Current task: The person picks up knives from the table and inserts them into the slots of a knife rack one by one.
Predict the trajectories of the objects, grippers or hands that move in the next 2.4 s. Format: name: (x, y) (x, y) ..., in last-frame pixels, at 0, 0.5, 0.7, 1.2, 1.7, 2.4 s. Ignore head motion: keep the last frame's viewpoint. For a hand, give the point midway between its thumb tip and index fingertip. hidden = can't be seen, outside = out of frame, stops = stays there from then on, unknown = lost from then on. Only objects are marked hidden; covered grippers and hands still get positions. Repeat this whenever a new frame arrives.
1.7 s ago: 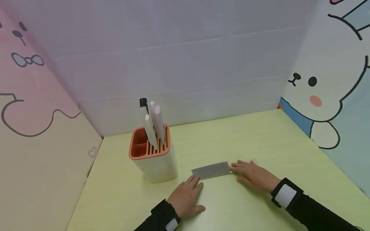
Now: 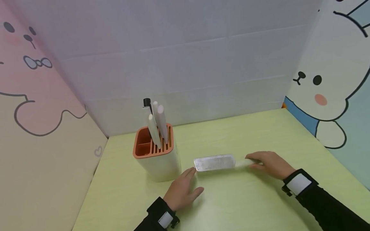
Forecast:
cleaver knife with white handle: (229, 162) (228, 159) (227, 158) (225, 153) (227, 146) (228, 148)
left hand: (200, 178) (204, 167) (203, 167) (200, 164) (203, 162) (208, 171)
right hand: (247, 163) (247, 161) (247, 161) (255, 143) (245, 140) (234, 142)

